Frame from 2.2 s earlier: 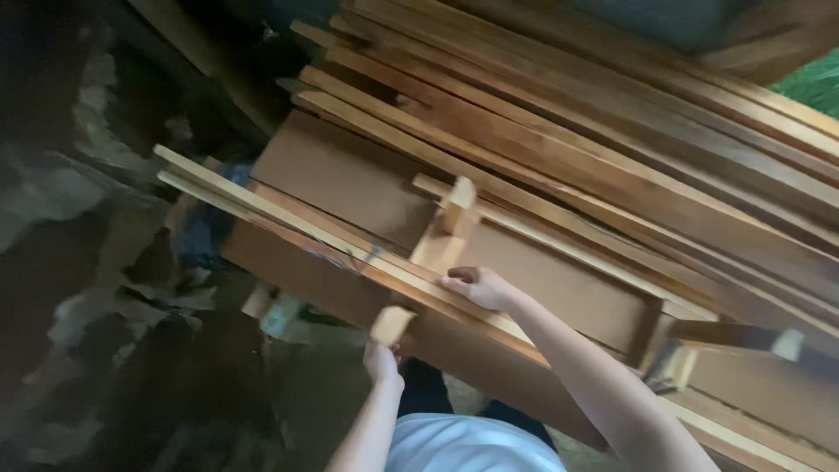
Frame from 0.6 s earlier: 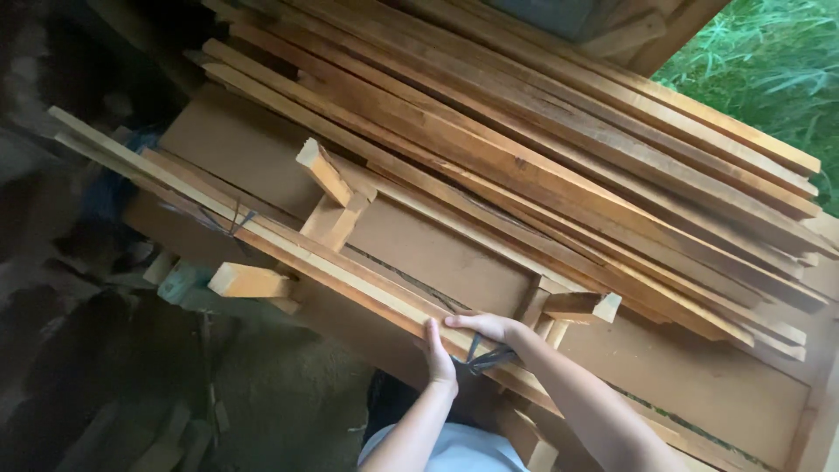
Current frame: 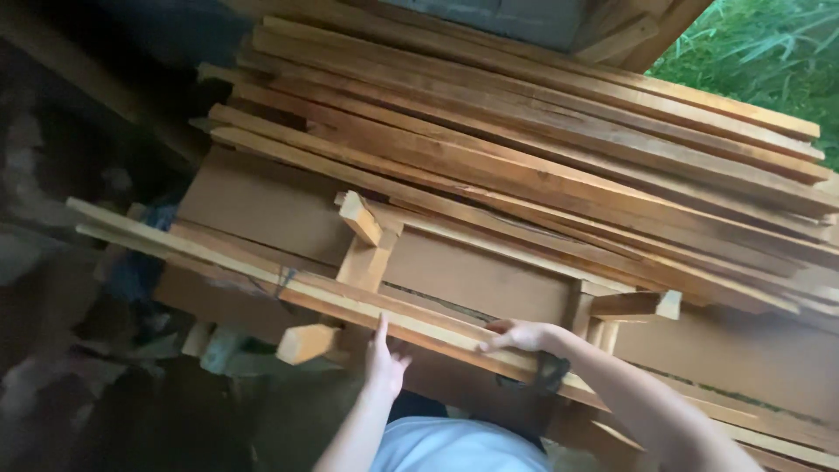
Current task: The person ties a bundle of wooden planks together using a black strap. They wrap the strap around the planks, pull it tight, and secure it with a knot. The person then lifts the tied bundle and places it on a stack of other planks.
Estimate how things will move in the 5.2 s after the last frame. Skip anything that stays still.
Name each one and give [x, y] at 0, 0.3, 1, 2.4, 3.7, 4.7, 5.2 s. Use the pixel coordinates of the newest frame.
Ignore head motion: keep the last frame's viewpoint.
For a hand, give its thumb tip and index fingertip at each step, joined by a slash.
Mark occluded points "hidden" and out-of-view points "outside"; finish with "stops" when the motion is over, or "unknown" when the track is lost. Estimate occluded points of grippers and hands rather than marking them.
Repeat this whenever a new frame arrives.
tied bundle of wooden planks: [417, 324] [416, 298] [420, 286] [420, 286] [425, 289] [410, 298] [412, 325]
left hand: [378, 320]/[386, 322] [383, 280]/[383, 294] [440, 360]/[440, 349] [470, 321]/[463, 326] [361, 264]/[373, 274] [455, 329]/[453, 308] [436, 365]/[449, 313]
right hand: [485, 348]/[489, 328] [485, 354]/[497, 296] [486, 348]/[494, 346] [529, 337]/[562, 365] [390, 263]/[405, 261] [474, 310]/[501, 313] [470, 351]/[494, 337]

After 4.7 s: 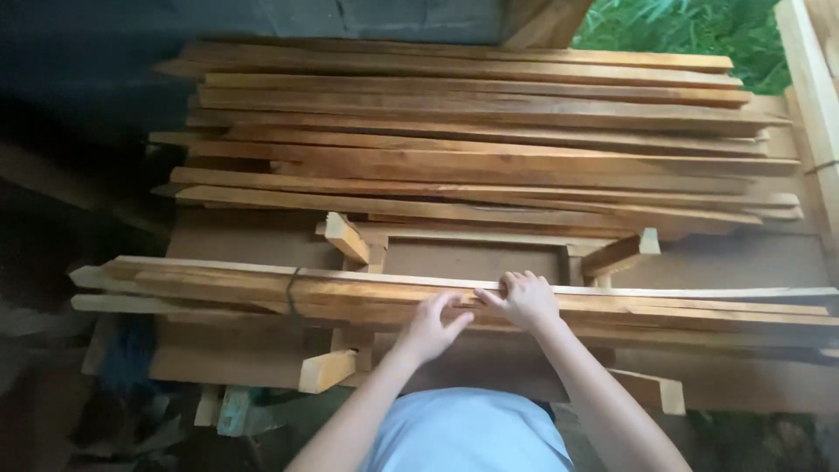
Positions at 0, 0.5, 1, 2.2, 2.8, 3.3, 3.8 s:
tied bundle of wooden planks: [419, 302] [428, 328] [432, 328] [448, 327] [424, 318] [391, 316] [390, 322]
left hand: [470, 315]/[462, 298] [461, 357]/[459, 305] [454, 352]/[449, 311] [449, 348]/[450, 300] [253, 356]/[234, 348] [237, 318]/[275, 300] [230, 307]/[267, 305]
right hand: [481, 295]/[506, 292] [488, 334]/[506, 315] [525, 361]/[530, 313] [526, 357]/[531, 312] [357, 310]/[362, 293] [261, 304]/[287, 310] [260, 299]/[278, 296]

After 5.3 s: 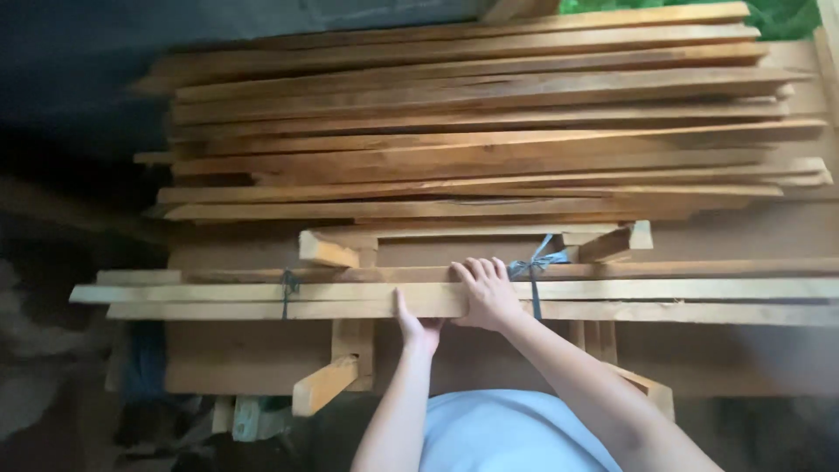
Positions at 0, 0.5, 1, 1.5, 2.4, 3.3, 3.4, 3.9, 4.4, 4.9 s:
tied bundle of wooden planks: [417, 294] [412, 294] [411, 300] [414, 294] [413, 295] [407, 298] [407, 298] [407, 315] [420, 348] [608, 427]
left hand: [392, 282]/[413, 290] [511, 334]/[490, 264] [507, 335]/[503, 268] [500, 327]/[489, 270] [454, 325]/[447, 269] [348, 310]/[367, 315] [348, 309]/[376, 314] [337, 322]/[359, 319] [322, 374]/[354, 350] [502, 417]/[519, 369]
right hand: [457, 324]/[454, 263] [569, 319]/[546, 326] [593, 282]/[568, 310] [542, 314]/[535, 325] [470, 326]/[462, 267] [484, 286]/[502, 277] [484, 283]/[501, 276] [488, 300]/[510, 287] [534, 357]/[572, 337] outside

